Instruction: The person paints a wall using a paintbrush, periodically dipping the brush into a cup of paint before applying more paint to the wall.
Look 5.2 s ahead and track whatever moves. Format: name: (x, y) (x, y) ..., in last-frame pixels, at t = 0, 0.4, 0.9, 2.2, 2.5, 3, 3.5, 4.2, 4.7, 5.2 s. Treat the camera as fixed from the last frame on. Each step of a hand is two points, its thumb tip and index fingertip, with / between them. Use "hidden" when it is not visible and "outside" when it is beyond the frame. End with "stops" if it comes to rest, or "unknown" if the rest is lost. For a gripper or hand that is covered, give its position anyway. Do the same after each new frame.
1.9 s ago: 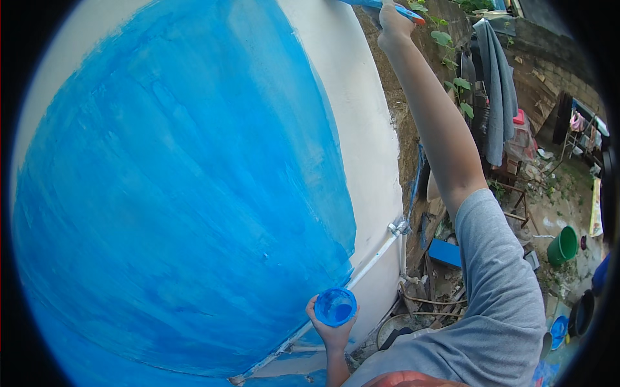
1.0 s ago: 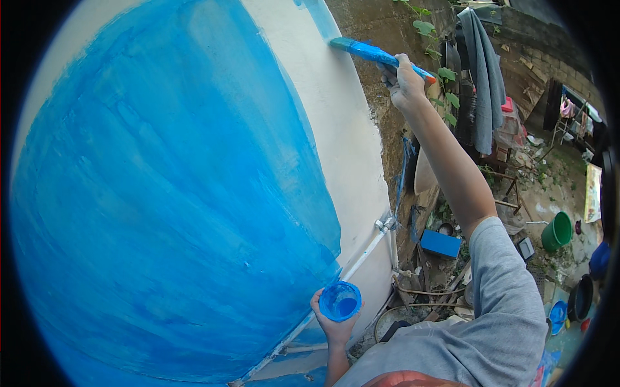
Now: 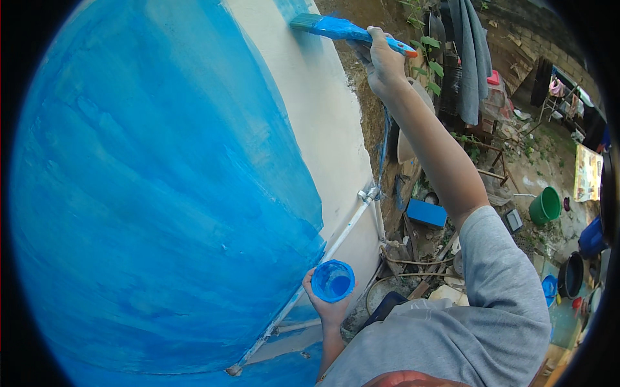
blue paintbrush with orange tip: (353, 34) (361, 154) (337, 139) (361, 176) (344, 160) (358, 188) (334, 86) (324, 74) (347, 146) (352, 141)
plastic cup of blue paint: (332, 281) (328, 298) (328, 302) (333, 305) (333, 305) (339, 296) (333, 300) stops
left hand: (357, 283)/(318, 269) (352, 298)/(311, 287) (352, 300)/(311, 293) (356, 304)/(317, 297) (357, 303)/(317, 296) (362, 296)/(322, 286) (358, 299)/(318, 291) stops
right hand: (371, 32)/(369, 37) (368, 149)/(371, 147) (347, 142)/(336, 137) (378, 182)/(368, 179) (355, 163)/(347, 160) (374, 193)/(363, 193) (351, 95)/(340, 90) (339, 86)/(327, 80) (359, 152)/(349, 149) (366, 155)/(356, 149)

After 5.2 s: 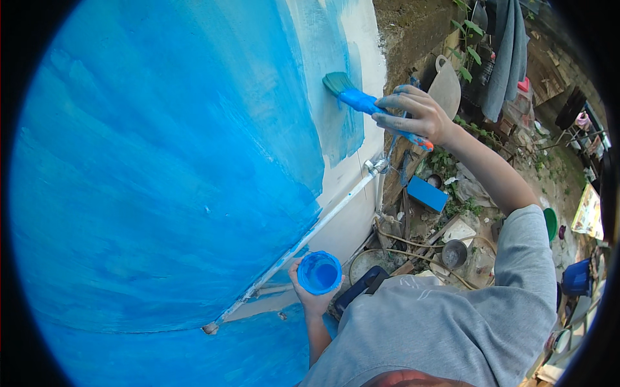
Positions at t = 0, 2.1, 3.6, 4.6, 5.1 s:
blue paintbrush with orange tip: (375, 108) (420, 8) (367, 155) (381, 150) (369, 144)
plastic cup of blue paint: (319, 273) (317, 259) (313, 269) (305, 287) (304, 286)
left hand: (345, 277)/(305, 259) (344, 266)/(304, 243) (338, 274)/(297, 253) (332, 289)/(289, 274) (329, 290)/(286, 272)
right hand: (388, 127)/(379, 118) (438, 11)/(428, 7) (375, 167)/(366, 164) (396, 152)/(389, 145) (384, 141)/(372, 133)

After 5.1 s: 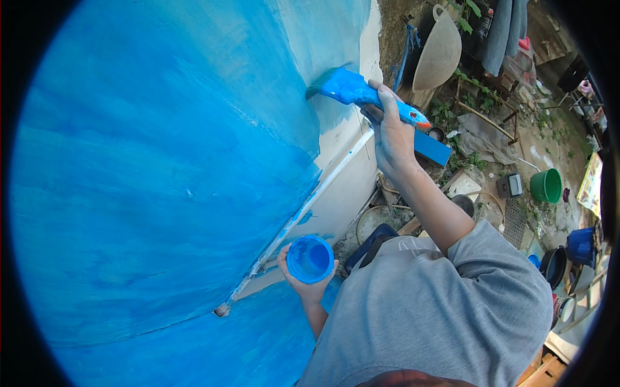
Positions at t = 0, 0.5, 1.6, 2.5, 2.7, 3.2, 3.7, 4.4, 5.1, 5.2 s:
blue paintbrush with orange tip: (368, 95) (371, 153) (394, 14) (415, 46) (398, 105) (422, 30) (413, 40) (414, 69) (416, 55) (423, 22)
plastic cup of blue paint: (310, 259) (313, 261) (308, 263) (317, 257) (321, 255) (327, 243) (329, 243) (332, 240) (335, 233) (335, 231)
left hand: (338, 261)/(290, 246) (341, 264)/(295, 248) (335, 266)/(291, 249) (344, 264)/(298, 244) (348, 260)/(301, 240) (355, 250)/(309, 227) (358, 250)/(310, 225) (361, 248)/(312, 222) (362, 242)/(317, 214) (362, 241)/(318, 212)
right hand: (386, 91)/(371, 83) (381, 146)/(376, 144) (415, 9)/(399, 1) (430, 52)/(418, 47) (406, 101)/(400, 99) (435, 36)/(425, 30) (425, 39)/(414, 37) (420, 61)/(412, 60) (425, 51)/(416, 47) (434, 21)/(424, 15)

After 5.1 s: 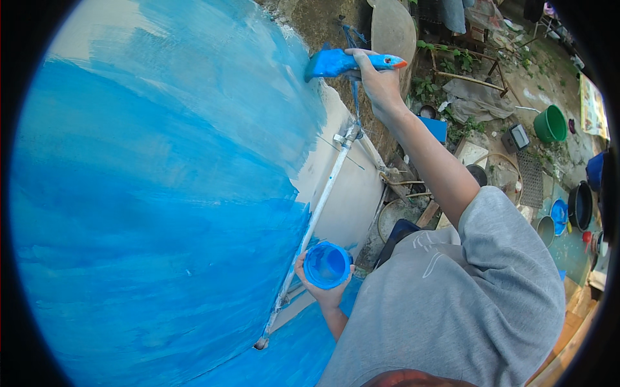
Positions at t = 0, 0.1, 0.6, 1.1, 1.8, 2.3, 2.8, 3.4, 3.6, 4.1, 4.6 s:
blue paintbrush with orange tip: (354, 62) (342, 25) (335, 62) (355, 69) (352, 48) (332, 218) (291, 299) (296, 348) (294, 351) (288, 354) (297, 355)
plastic cup of blue paint: (327, 265) (327, 263) (328, 266) (332, 263) (337, 264) (316, 273) (305, 305) (305, 330) (305, 330) (303, 338) (305, 337)
left hand: (356, 266)/(307, 252) (356, 266)/(307, 251) (356, 267)/(307, 253) (361, 265)/(311, 250) (369, 267)/(318, 248) (340, 265)/(296, 264) (325, 298)/(285, 302) (322, 322)/(287, 330) (321, 321)/(287, 332) (319, 331)/(284, 337) (320, 329)/(286, 338)
right hand: (360, 54)/(351, 53) (352, 19)/(341, 17) (350, 60)/(341, 58) (360, 63)/(351, 62) (369, 44)/(355, 43) (335, 197)/(332, 202) (287, 299)/(287, 292) (301, 349)/(293, 347) (299, 352)/(291, 350) (294, 358)/(287, 354) (306, 358)/(297, 355)

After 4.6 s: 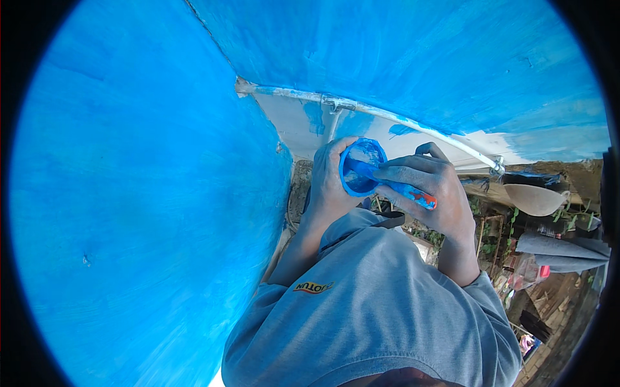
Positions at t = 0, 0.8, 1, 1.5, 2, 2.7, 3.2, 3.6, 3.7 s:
blue paintbrush with orange tip: (382, 178) (386, 173) (400, 170) (426, 159) (469, 154) hidden hidden hidden hidden
plastic cup of blue paint: (362, 167) (359, 176) (358, 175) (361, 164) (393, 140) (563, 176) (596, 223) stops
left hand: (379, 185)/(352, 139) (378, 195)/(346, 150) (379, 193)/(345, 147) (384, 183)/(350, 135) (418, 167)/(388, 102) (570, 209)/(580, 144) unknown
right hand: (383, 195)/(384, 180) (394, 162)/(399, 162) (418, 154)/(416, 157) (465, 149)/(455, 151) (488, 152)/(494, 152) unknown

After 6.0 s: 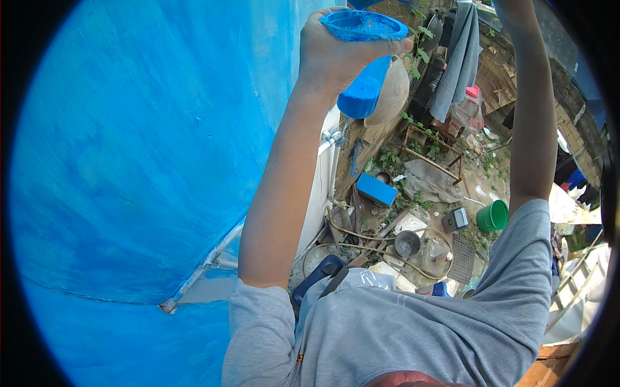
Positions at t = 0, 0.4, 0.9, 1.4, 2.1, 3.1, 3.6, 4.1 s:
blue paintbrush with orange tip: hidden (388, 5) (415, 4) (417, 3) (428, 2) outside outside (393, 58)
plastic cup of blue paint: (364, 60) (353, 64) (350, 63) (347, 63) (357, 62) (363, 59) (361, 60) (344, 97)
left hand: (406, 39)/(382, 20) (394, 40)/(365, 24) (393, 39)/(372, 22) (393, 39)/(368, 23) (393, 64)/(343, 19) (398, 63)/(351, 13) (402, 64)/(353, 15) (377, 98)/(337, 59)

